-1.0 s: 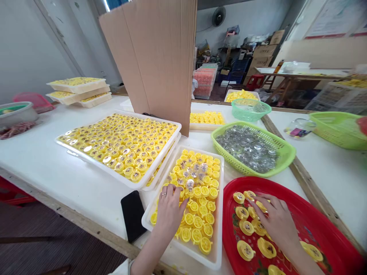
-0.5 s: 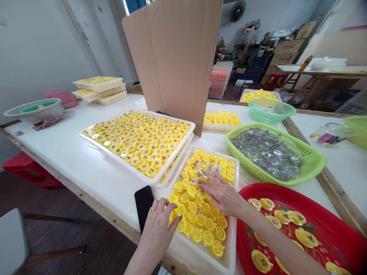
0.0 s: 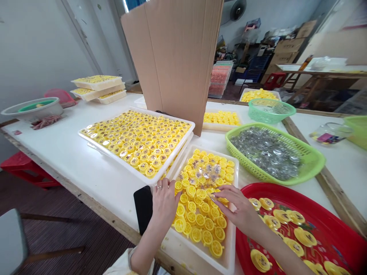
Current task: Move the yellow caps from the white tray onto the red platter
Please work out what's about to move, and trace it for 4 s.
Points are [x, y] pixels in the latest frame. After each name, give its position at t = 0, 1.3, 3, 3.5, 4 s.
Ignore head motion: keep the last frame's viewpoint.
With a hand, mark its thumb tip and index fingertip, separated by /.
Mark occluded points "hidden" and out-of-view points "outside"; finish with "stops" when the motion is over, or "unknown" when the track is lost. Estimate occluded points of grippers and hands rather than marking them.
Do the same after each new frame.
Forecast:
yellow cap: hidden [200, 207] [229, 240] [269, 229] [301, 221]
clear printed lid: hidden [229, 219] [231, 240] [270, 229] [301, 220]
left hand: [178, 190]/[175, 184] [198, 212]/[197, 202] [230, 246]/[235, 232] [242, 253]/[238, 224] [189, 198]/[191, 188]
right hand: [217, 200]/[213, 197] [229, 221]/[230, 222] [238, 241]/[233, 217] unknown

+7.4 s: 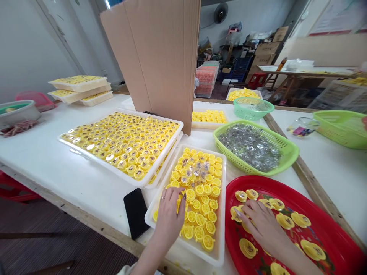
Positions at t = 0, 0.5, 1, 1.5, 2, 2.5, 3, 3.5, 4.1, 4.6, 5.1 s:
yellow cap: [237, 213] [234, 221] [234, 221] hidden hidden hidden hidden hidden hidden hidden hidden
yellow cap: hidden hidden hidden [183, 197] [177, 200] [180, 202] [184, 203] [186, 205] [208, 217] stops
clear printed lid: [237, 212] [234, 220] [234, 220] hidden hidden hidden hidden hidden hidden hidden hidden
clear printed lid: hidden hidden hidden hidden hidden hidden hidden [203, 197] [217, 211] [216, 209] [211, 218]
left hand: [183, 199]/[187, 193] [192, 197]/[189, 193] [191, 197]/[188, 193] [183, 199]/[180, 194] [177, 202]/[175, 196] [181, 205]/[180, 199] [184, 206]/[183, 200] [186, 209]/[187, 202] [212, 226]/[213, 213] [212, 228]/[215, 210] [216, 229]/[217, 214]
right hand: [241, 212]/[241, 214] [223, 198]/[222, 192] [195, 186]/[196, 183] [211, 208]/[207, 205] [203, 206]/[194, 196] [202, 204]/[195, 200] [203, 203]/[200, 200] [207, 200]/[205, 199] [219, 207]/[218, 211] [216, 207]/[216, 210] [214, 213]/[214, 205]

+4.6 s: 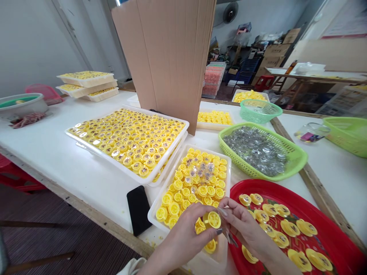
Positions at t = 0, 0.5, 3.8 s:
clear printed lid: [221, 212] [215, 220] hidden
left hand: [216, 230]/[219, 212] [220, 231]/[222, 217] [177, 220]/[171, 219]

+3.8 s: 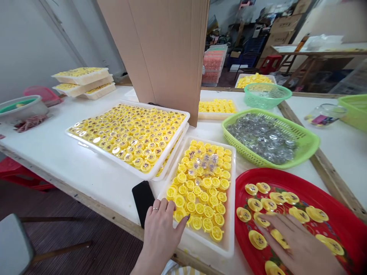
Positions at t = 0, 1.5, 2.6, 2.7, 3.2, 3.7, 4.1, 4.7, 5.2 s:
yellow cap: hidden [191, 199] [205, 203] [207, 205] [218, 211] [219, 215] [220, 211] [219, 214] [205, 211]
clear printed lid: hidden hidden [230, 189] [228, 194] [220, 197] [227, 208] [221, 211] [220, 213] [205, 211]
left hand: [182, 213]/[176, 212] [190, 206]/[192, 192] [210, 211]/[209, 199] [212, 211]/[210, 201] [227, 220]/[224, 206] [227, 223]/[224, 210] [225, 219]/[231, 205] [220, 232]/[214, 201] [203, 220]/[206, 201]

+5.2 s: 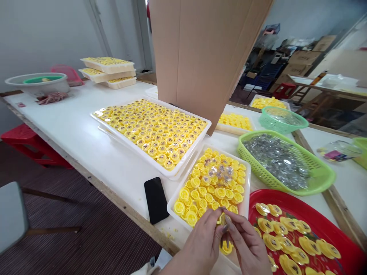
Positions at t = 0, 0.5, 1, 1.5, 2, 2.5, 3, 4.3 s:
yellow cap: [222, 219] [208, 215] [202, 208] [259, 209] [264, 207] [264, 207] hidden hidden
yellow cap: hidden hidden hidden hidden hidden hidden [217, 207] [232, 222]
clear printed lid: [222, 219] [208, 214] [203, 208] [259, 208] [265, 207] [265, 207] hidden hidden
clear printed lid: hidden hidden hidden hidden hidden hidden [235, 178] [233, 221]
left hand: [222, 228]/[223, 210] [205, 212]/[215, 210] [199, 218]/[199, 200] [184, 201]/[188, 193] [186, 195]/[183, 188] [190, 197]/[187, 189] [211, 214]/[210, 200] [227, 233]/[235, 222]
right hand: [229, 225]/[224, 213] [212, 214]/[210, 205] [208, 215]/[206, 204] [260, 205]/[259, 204] [253, 200]/[250, 194] [221, 186]/[220, 181] [231, 184]/[230, 182] [233, 231]/[235, 214]

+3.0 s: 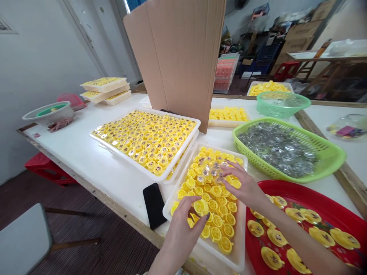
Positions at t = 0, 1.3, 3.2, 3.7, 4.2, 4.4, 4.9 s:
yellow cap: [201, 207] [211, 221] hidden [293, 199] stops
yellow cap: hidden hidden hidden hidden [191, 208] [198, 209] [200, 210]
clear printed lid: [220, 176] [212, 219] hidden [293, 198] stops
left hand: [202, 214]/[201, 200] [215, 232]/[224, 219] [178, 211]/[173, 209] [176, 205]/[176, 198] [191, 212]/[193, 203] [199, 214]/[201, 203] [202, 215]/[205, 205]
right hand: [222, 181]/[222, 179] [222, 229]/[220, 212] unknown

